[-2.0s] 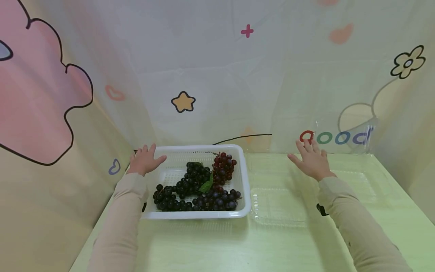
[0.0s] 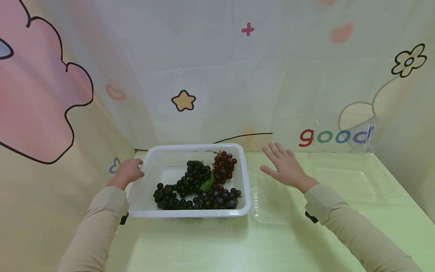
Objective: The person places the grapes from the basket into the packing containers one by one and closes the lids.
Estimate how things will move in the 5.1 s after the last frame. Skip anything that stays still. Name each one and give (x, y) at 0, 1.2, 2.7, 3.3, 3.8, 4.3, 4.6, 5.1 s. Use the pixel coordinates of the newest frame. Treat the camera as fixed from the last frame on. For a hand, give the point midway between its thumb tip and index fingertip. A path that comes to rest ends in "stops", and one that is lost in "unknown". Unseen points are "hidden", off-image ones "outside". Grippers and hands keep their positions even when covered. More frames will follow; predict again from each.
right hand: (261, 156) (242, 169) (221, 185) (215, 188) (213, 188) (211, 190) stops

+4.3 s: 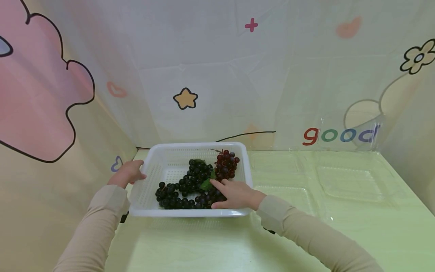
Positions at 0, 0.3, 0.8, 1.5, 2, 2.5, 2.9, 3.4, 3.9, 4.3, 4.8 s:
right hand: (214, 190) (213, 190) (213, 191) (214, 189) (214, 191) (218, 198) (217, 196) (214, 192) (213, 189) (212, 185) (213, 182)

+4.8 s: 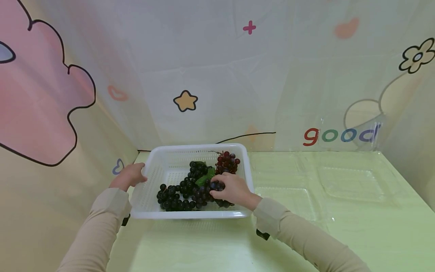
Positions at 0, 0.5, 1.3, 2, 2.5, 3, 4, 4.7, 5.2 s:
dark purple grape bunch: (213, 190) (214, 187) (220, 180) (233, 170) (245, 164) (261, 165) (283, 171) (288, 179) (290, 183)
right hand: (213, 184) (215, 180) (222, 172) (238, 162) (252, 156) (266, 156) (286, 162) (290, 170) (292, 173)

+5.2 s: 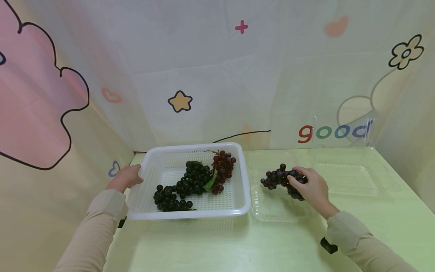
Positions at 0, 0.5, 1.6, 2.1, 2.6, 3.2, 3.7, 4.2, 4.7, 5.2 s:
dark purple grape bunch: (285, 180) (287, 183) (286, 186) (286, 186) (286, 187) (289, 189) stops
right hand: (287, 170) (290, 173) (288, 177) (288, 177) (287, 177) (291, 168) (285, 163) (260, 160) (243, 162) (234, 165)

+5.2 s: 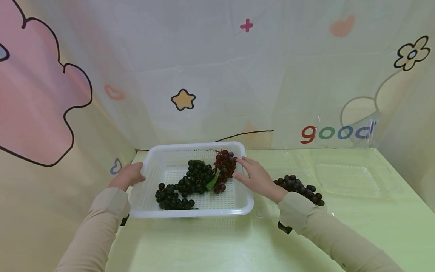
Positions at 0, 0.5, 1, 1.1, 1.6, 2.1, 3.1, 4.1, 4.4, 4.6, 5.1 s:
right hand: (237, 164) (220, 169) (207, 177) (205, 178) (197, 182) (191, 183) (187, 206) (188, 214) (183, 208) (180, 201) (177, 195)

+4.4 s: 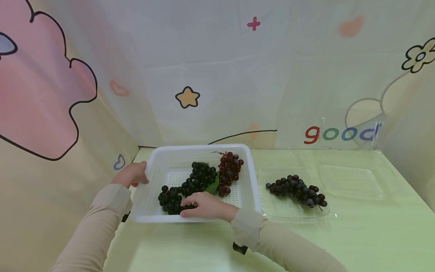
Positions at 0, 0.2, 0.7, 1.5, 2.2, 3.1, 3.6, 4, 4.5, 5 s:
right hand: (186, 205) (183, 198) (180, 192) (180, 196) (181, 196) (180, 200) (182, 202) (182, 204) (178, 200) (178, 194)

